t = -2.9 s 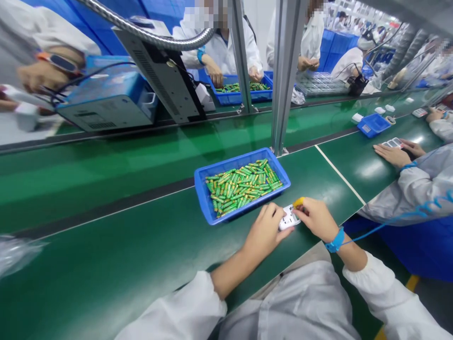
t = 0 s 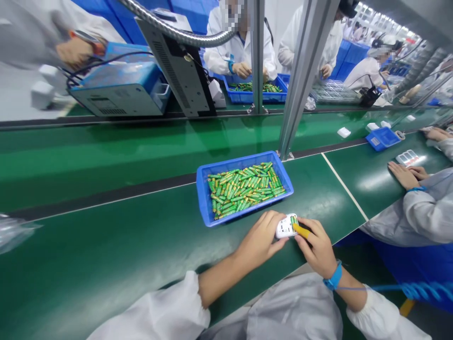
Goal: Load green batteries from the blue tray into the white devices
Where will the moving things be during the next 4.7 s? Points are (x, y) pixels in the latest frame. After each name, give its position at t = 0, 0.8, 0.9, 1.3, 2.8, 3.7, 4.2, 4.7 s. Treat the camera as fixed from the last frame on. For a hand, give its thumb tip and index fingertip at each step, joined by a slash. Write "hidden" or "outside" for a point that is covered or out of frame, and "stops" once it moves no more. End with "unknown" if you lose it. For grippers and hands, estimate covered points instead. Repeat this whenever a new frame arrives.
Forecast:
white plastic device: (287, 226) (343, 183) (346, 181) (346, 181) hidden hidden hidden hidden
white plastic device: (344, 132) (344, 132) (344, 132) (344, 132) (344, 132) (344, 132) (300, 137) (294, 140)
green battery: hidden hidden hidden hidden (290, 156) (275, 165) hidden hidden
left hand: (285, 236)/(288, 220) (284, 238)/(295, 227) (284, 239)/(295, 228) (287, 239)/(294, 228) (281, 241)/(292, 232) stops
right hand: (299, 236)/(291, 226) (340, 180)/(341, 171) (317, 179)/(311, 170) (267, 165)/(266, 170) (289, 158)/(287, 154) (274, 166)/(271, 164) (302, 135)/(299, 138) (287, 144)/(292, 144)

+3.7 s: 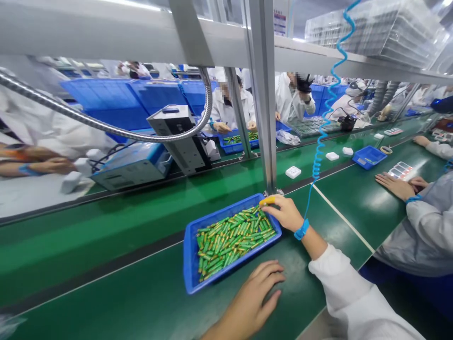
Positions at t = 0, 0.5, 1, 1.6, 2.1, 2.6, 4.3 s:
white plastic device: (293, 172) (285, 174) (283, 177) (289, 231) (290, 234) (289, 229) hidden
white plastic device: (332, 157) (332, 157) (332, 157) (332, 157) (317, 167) (305, 175) (288, 225)
white plastic device: (348, 151) (348, 151) (348, 151) (348, 151) (348, 151) (348, 151) (310, 176)
green battery: (263, 207) hidden hidden hidden hidden hidden (326, 183)
left hand: (276, 292)/(287, 285) (273, 293)/(286, 283) (273, 295)/(287, 285) (275, 293)/(288, 283) (273, 291)/(285, 282) (296, 266)/(305, 242) unknown
right hand: (262, 208)/(259, 206) (289, 170)/(288, 172) (279, 180)/(284, 178) (291, 221)/(293, 214) unknown

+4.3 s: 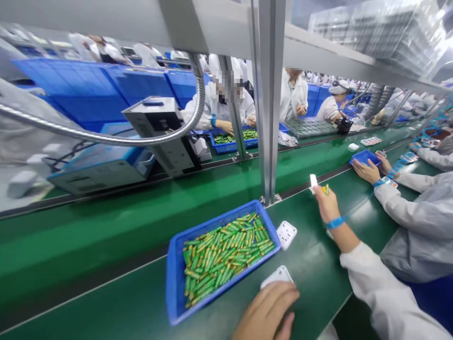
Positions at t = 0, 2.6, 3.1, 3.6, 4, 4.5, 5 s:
white plastic device: hidden (280, 282) (280, 288) (273, 305) (268, 309) (268, 306) (269, 304)
white plastic device: (314, 183) (314, 246) (309, 258) stops
green battery: (326, 189) (330, 252) (335, 270) (308, 282) (287, 291) (272, 296) (269, 302)
right hand: (311, 181)/(315, 183) (315, 261)/(319, 240) (329, 273)/(322, 273) unknown

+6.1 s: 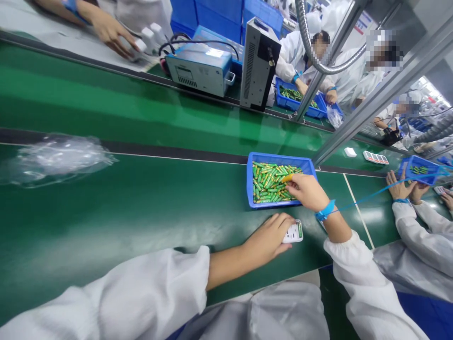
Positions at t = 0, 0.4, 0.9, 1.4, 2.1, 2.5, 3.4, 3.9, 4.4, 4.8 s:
white plastic device: (292, 231) (293, 232) (296, 230) (297, 231) (323, 242) (356, 209) (359, 201) stops
white plastic device: (321, 197) (321, 197) (321, 197) (321, 197) (349, 224) (348, 236) (304, 243) (304, 245) stops
white plastic device: (328, 221) (328, 221) (328, 221) (328, 221) (328, 221) (328, 221) (312, 221) (309, 224) stops
white plastic device: (350, 152) (350, 152) (350, 152) (350, 152) (350, 152) (350, 152) (326, 150) (311, 148) (294, 137) (339, 198)
green battery: (300, 230) (301, 230) (301, 228) (296, 235) (311, 244) (352, 211) stops
green battery: (287, 185) (300, 232) (301, 229) (293, 235) (307, 241) (349, 210) stops
left hand: (288, 247)/(297, 226) (286, 246)/(298, 221) (286, 244)/(297, 222) (280, 245)/(295, 235) (299, 246)/(314, 235) (347, 216)/(353, 209) (292, 246)/(312, 234) (298, 258)/(311, 236) (299, 258)/(310, 238) (296, 260)/(311, 240)
right hand: (287, 188)/(286, 190) (306, 237)/(304, 231) (299, 242)/(294, 235) (316, 213)/(318, 202) (345, 225)/(353, 216) (345, 233)/(354, 228) (322, 224)/(318, 221) (288, 142)/(292, 136) (292, 143)/(295, 129) (332, 203)/(339, 187)

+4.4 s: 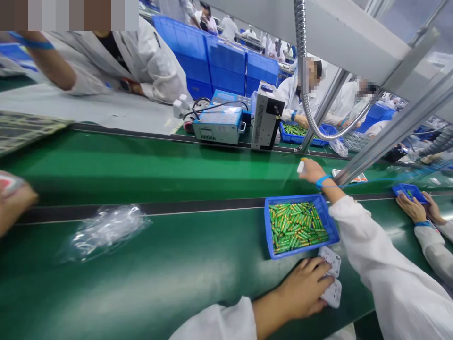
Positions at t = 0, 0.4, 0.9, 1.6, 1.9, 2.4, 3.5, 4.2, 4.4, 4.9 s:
white plastic device: (331, 292) (333, 295) (333, 295) (333, 295) (335, 294) (333, 300) (321, 298) (323, 298) (322, 296) (321, 294)
white plastic device: (302, 167) (359, 231) (346, 247) stops
green battery: hidden hidden hidden (316, 204) (350, 284) (346, 299) (333, 298) (330, 296) stops
green battery: hidden hidden hidden hidden hidden hidden hidden hidden (303, 215) (329, 240)
left hand: (329, 309)/(336, 282) (325, 311)/(337, 284) (324, 311)/(338, 284) (323, 310)/(337, 288) (322, 308)/(336, 291) (321, 311)/(331, 288) (319, 313)/(322, 284) (324, 319)/(322, 285) (323, 322)/(321, 285) (321, 320)/(322, 285)
right hand: (302, 177)/(303, 163) (352, 238)/(356, 218) (326, 220)/(320, 216) (317, 208)/(314, 207) (352, 277)/(348, 271) (350, 295)/(343, 287) (333, 310)/(324, 304) (307, 217)/(299, 216) (309, 218)/(302, 218) (333, 240)/(329, 233)

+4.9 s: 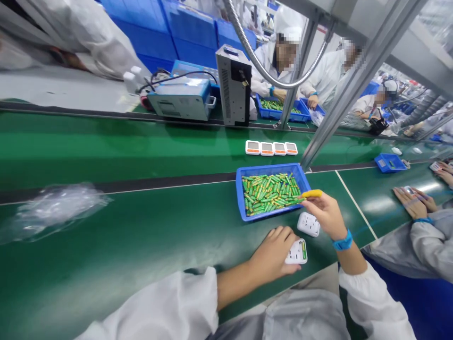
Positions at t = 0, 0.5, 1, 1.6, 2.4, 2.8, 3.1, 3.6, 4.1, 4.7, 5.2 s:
green battery: (297, 199) (309, 246) (302, 247) (300, 252) stops
green battery: hidden hidden hidden hidden (330, 218) (320, 225) (319, 227) (320, 229) stops
green battery: hidden hidden hidden hidden hidden hidden hidden hidden hidden (282, 184) (321, 224)
left hand: (297, 272)/(298, 244) (295, 270)/(297, 243) (296, 267)/(297, 242) (295, 267)/(304, 243) (303, 261)/(312, 232) (302, 265)/(314, 238) (302, 263)/(314, 238) (303, 263)/(315, 238) (305, 265)/(315, 237) (309, 266)/(314, 237) (303, 264)/(314, 238)
right hand: (301, 199)/(300, 195) (314, 247)/(311, 242) (305, 263)/(298, 258) (296, 217)/(292, 215) (331, 217)/(328, 210) (320, 224)/(318, 221) (320, 226)/(316, 223) (320, 238)/(314, 229) (290, 190)/(285, 191) (287, 185)/(284, 190) (322, 223)/(322, 220)

